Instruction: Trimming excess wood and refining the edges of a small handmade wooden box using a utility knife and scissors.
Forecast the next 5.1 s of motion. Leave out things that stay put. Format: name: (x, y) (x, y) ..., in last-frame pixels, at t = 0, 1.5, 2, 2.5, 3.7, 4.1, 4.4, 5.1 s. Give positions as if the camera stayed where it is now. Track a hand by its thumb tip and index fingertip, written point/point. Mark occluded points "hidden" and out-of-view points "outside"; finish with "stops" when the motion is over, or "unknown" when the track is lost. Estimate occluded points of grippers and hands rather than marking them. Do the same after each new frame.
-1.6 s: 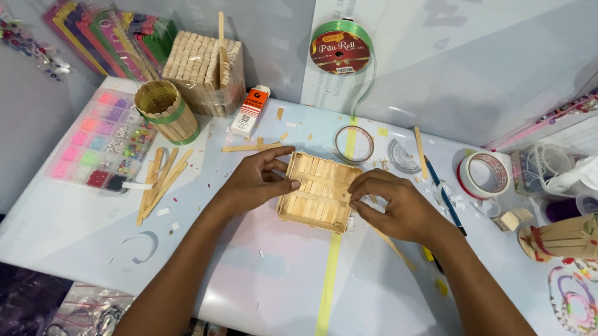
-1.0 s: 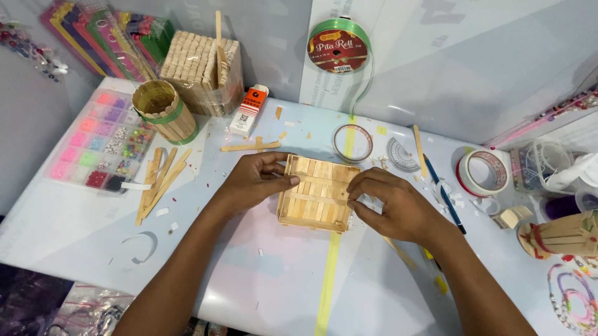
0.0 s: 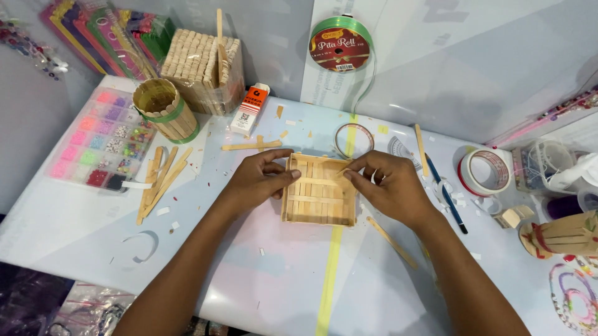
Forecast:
square popsicle-stick box: (320, 190) (308, 187) (314, 187) (316, 179) (326, 177) (333, 170) stops
left hand: (296, 174)/(291, 153) (285, 171)/(279, 156) (292, 168)/(284, 153) (295, 161)/(288, 153) (297, 167)/(290, 134) (301, 176)/(296, 140) (304, 183)/(301, 146) (305, 182)/(301, 145)
right hand: (351, 171)/(348, 168) (334, 150)/(332, 145) (449, 166)/(450, 161) (468, 173)/(476, 166) (360, 201)/(353, 185) (366, 194)/(359, 182) stops

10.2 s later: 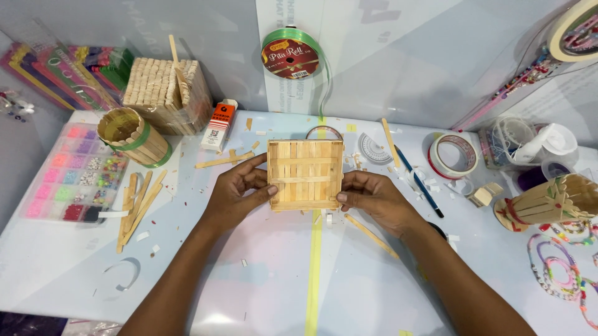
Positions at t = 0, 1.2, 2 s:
right hand: (338, 198)/(333, 185) (341, 192)/(334, 181) (352, 207)/(352, 204)

